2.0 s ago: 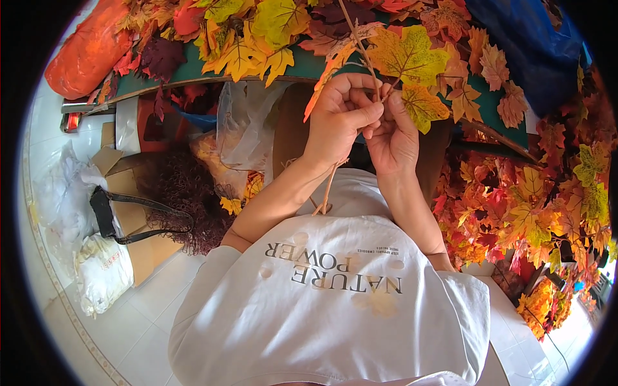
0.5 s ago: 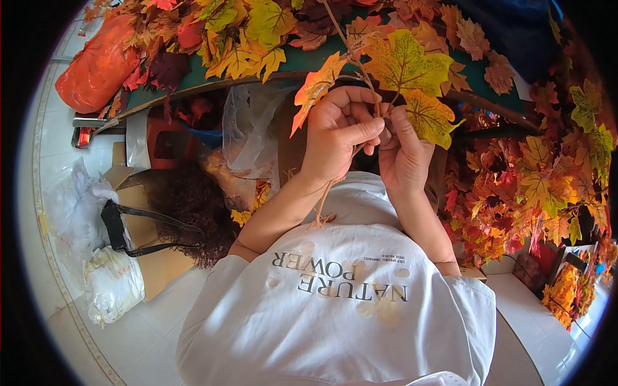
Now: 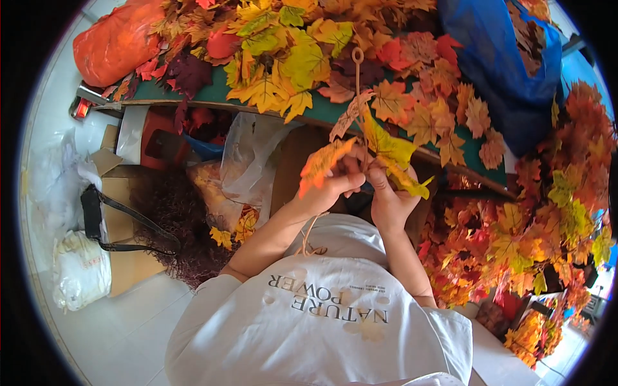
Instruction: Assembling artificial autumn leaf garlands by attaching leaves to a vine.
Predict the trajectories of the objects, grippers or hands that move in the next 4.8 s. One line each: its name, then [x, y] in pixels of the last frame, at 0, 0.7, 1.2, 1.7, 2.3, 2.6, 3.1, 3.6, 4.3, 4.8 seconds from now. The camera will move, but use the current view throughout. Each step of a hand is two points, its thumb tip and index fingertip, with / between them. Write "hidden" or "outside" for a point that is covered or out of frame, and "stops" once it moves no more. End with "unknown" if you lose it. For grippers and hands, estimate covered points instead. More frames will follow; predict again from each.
brown plastic vine with leaves: [355, 150] [284, 145] [189, 122] [231, 123] [289, 118] [307, 122] [306, 122] [300, 119] [330, 121] [334, 123]
yellow-green maple leaf sprig: [391, 154] [310, 138] [166, 110] [216, 98] [280, 83] [305, 85] [304, 86] [296, 87] [304, 90] [315, 87]
orange maple leaf sprig: hidden hidden hidden [429, 22] [401, 52] [415, 49] [410, 61] [428, 55] [366, 103] [366, 106]
left hand: [363, 176]/[363, 160] [302, 163]/[305, 157] [195, 137]/[199, 128] [234, 137]/[240, 131] [291, 136]/[298, 123] [311, 137]/[320, 124] [311, 136]/[318, 127] [305, 133]/[312, 123] [340, 139]/[339, 121] [342, 140]/[341, 121]
right hand: [374, 170]/[384, 161] [328, 153]/[324, 136] [374, 40]/[376, 30] [429, 23]/[430, 24] [417, 55]/[419, 47] [438, 50]/[436, 43] [432, 56]/[427, 51] [450, 42]/[446, 38] [359, 128]/[350, 130] [358, 129]/[347, 134]

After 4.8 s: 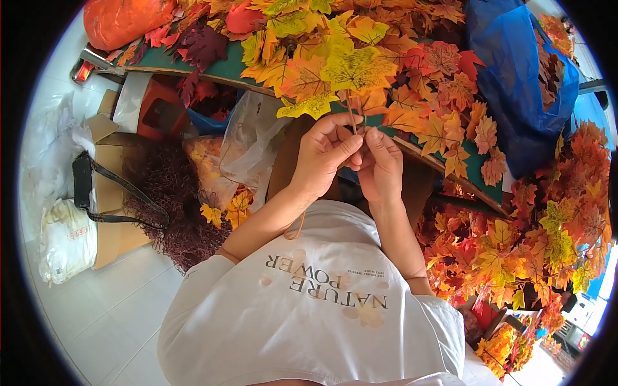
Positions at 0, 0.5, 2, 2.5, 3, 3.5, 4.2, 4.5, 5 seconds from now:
brown plastic vine with leaves: [352, 121] [357, 123] [293, 136] [312, 136] [258, 139] [230, 116] [275, 111] [274, 117] [292, 108]
yellow-green maple leaf sprig: [340, 81] [343, 83] [275, 144] [280, 153] [229, 135] [185, 68] [302, 35] [230, 51] [291, 35]
orange maple leaf sprig: [386, 109] [388, 111] [346, 150] [318, 157] [292, 164] [202, 105] [219, 66] [212, 111] [227, 81]
orange and pink maple leaf sprig: hidden hidden hidden hidden hidden hidden hidden [427, 75] [440, 47]
left hand: [358, 139]/[359, 119] [363, 140]/[363, 122] [298, 147]/[297, 135] [304, 151]/[306, 135] [259, 161]/[290, 144] [243, 134]/[254, 128] [277, 131]/[283, 111] [282, 135]/[287, 119] [299, 135]/[300, 112]
right hand: [375, 130]/[363, 132] [379, 130]/[366, 133] [313, 153]/[319, 138] [330, 142]/[335, 114] [359, 122]/[359, 116] [396, 92]/[393, 80] [394, 84]/[393, 78] [395, 85]/[397, 81] [450, 53]/[445, 46]

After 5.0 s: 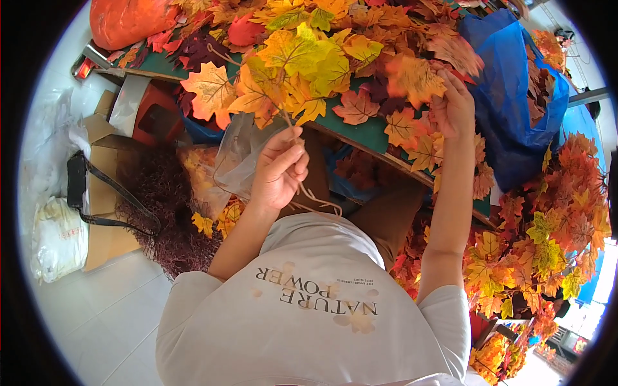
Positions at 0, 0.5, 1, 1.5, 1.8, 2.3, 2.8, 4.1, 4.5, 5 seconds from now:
brown plastic vine with leaves: [290, 124] [338, 127] [340, 130] [335, 129] [267, 146] [254, 130] [242, 115] [289, 117] [334, 130] [345, 131]
yellow-green maple leaf sprig: [293, 53] [345, 61] [346, 63] [340, 59] [279, 90] [260, 71] [225, 61] [222, 140] [237, 102] [262, 94]
orange maple leaf sprig: [230, 95] [280, 91] [284, 92] [271, 91] [240, 180] [195, 137] [197, 92] hidden hidden hidden
orange and pink maple leaf sprig: [433, 68] [360, 122] [360, 124] [356, 123] [328, 143] [295, 134] [261, 109] [208, 119] [256, 85] [280, 74]
golden yellow maple leaf sprig: hidden hidden hidden hidden hidden hidden [300, 73] [334, 109] [370, 118] [374, 118]
left hand: [295, 150]/[297, 128] [342, 149]/[342, 129] [346, 149]/[346, 133] [341, 149]/[341, 133] [306, 163]/[303, 152] [269, 156]/[267, 148] [241, 130]/[253, 127] [310, 137]/[305, 113] [347, 156]/[345, 121] [359, 157]/[356, 124]
right hand: [442, 73]/[437, 67] [358, 138]/[351, 138] [360, 140]/[350, 138] [355, 140]/[347, 135] [314, 155]/[315, 147] [276, 153]/[277, 143] [304, 51]/[302, 43] [325, 131]/[321, 129] [363, 138]/[361, 133] [372, 145]/[373, 134]

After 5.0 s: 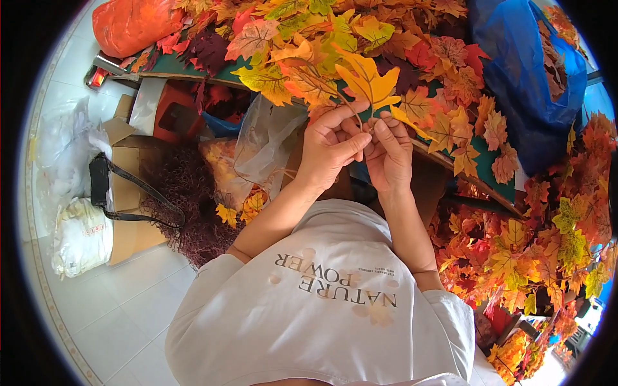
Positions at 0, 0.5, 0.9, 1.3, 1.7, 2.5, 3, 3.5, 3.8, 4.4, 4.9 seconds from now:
brown plastic vine with leaves: [352, 112] [353, 113] [353, 112] [353, 111] [355, 113] [355, 120] [356, 118] [355, 121] [356, 124] [352, 126] [305, 145]
yellow-green maple leaf sprig: [265, 81] [268, 83] [269, 84] [270, 84] [268, 87] [268, 90] [272, 89] [271, 90] [273, 92] [258, 95] hidden
golden yellow maple leaf sprig: [383, 96] [385, 101] [387, 98] [384, 104] [388, 102] [387, 105] [384, 107] [380, 109] [378, 111] [396, 134] [316, 135]
right hand: [383, 125]/[384, 114] [380, 127]/[382, 117] [383, 126]/[384, 118] [379, 128]/[381, 119] [383, 127]/[382, 121] [381, 130]/[379, 126] [381, 130]/[377, 130] [384, 133]/[374, 132] [382, 133]/[372, 133] [371, 144]/[366, 138] [320, 160]/[321, 145]

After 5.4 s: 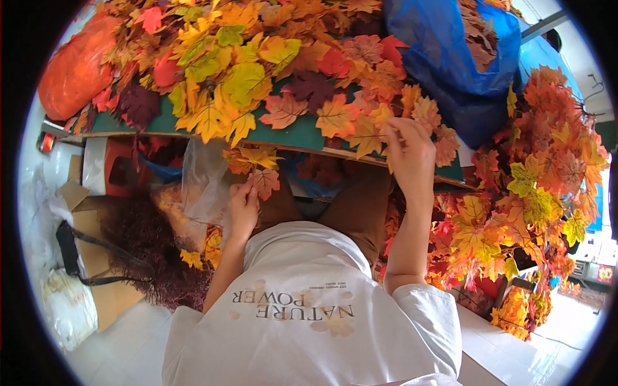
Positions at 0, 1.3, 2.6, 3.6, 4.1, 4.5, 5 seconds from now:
brown plastic vine with leaves: [251, 179] [301, 180] [312, 213] [303, 214] [263, 198] [296, 201] [308, 203]
golden yellow maple leaf sprig: [253, 157] [284, 139] [279, 182] [286, 182] [222, 182] [260, 216] [293, 229]
peach-orange maple leaf sprig: [401, 118] [396, 157] [329, 202] [328, 209] [272, 197] hidden hidden
left hand: [255, 187]/[258, 180] [298, 192]/[302, 179] [314, 225]/[314, 205] [309, 217]/[306, 199] [264, 193]/[258, 189] [292, 191]/[299, 194] [296, 197]/[302, 196]
right hand: [392, 127]/[394, 121] [390, 161]/[388, 157] [333, 211]/[333, 205] [320, 217]/[319, 206] [300, 229]/[291, 212] [305, 207]/[299, 198] [312, 135]/[309, 123]

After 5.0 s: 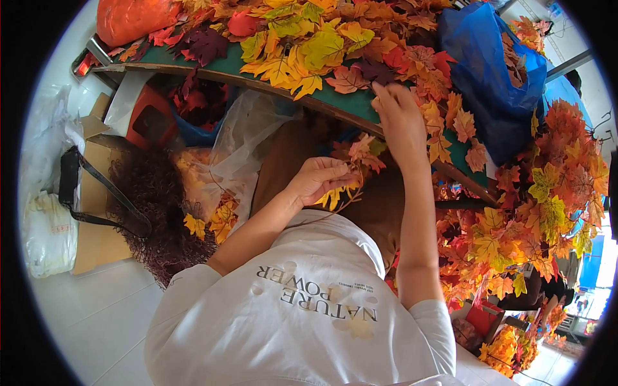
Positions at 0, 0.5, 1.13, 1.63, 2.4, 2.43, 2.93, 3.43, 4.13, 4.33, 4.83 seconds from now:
brown plastic vine with leaves: [352, 174] [344, 157] [341, 161] [340, 161] [339, 164] [340, 164] [333, 159] [328, 169] [315, 160] [302, 158] [279, 153]
golden yellow maple leaf sprig: [331, 197] [331, 190] [329, 196] [332, 190] [330, 191] [330, 191] [321, 189] [294, 181] [317, 182] [311, 180] [309, 166]
red-orange and pink maple leaf sprig: [372, 85] [367, 68] [432, 38] [357, 125] [354, 135] [354, 135] [338, 128] [336, 145] [319, 141] [295, 146] [258, 150]
left hand: [342, 165]/[348, 166] [337, 154]/[341, 156] [339, 158]/[343, 159] [339, 155]/[341, 153] [341, 157]/[340, 154] [341, 157]/[340, 154] [335, 150]/[335, 148] [334, 157]/[332, 155] [300, 153]/[299, 143] [278, 145]/[277, 139] [244, 157]/[243, 160]
right hand: [376, 106]/[376, 94] [392, 62]/[392, 59] [450, 45]/[446, 41] [360, 138]/[362, 128] [358, 149]/[360, 144] [357, 150]/[360, 145] [360, 160]/[352, 151] [342, 178]/[342, 167] [415, 82]/[414, 78] [416, 78]/[418, 72] [415, 67]/[417, 61]

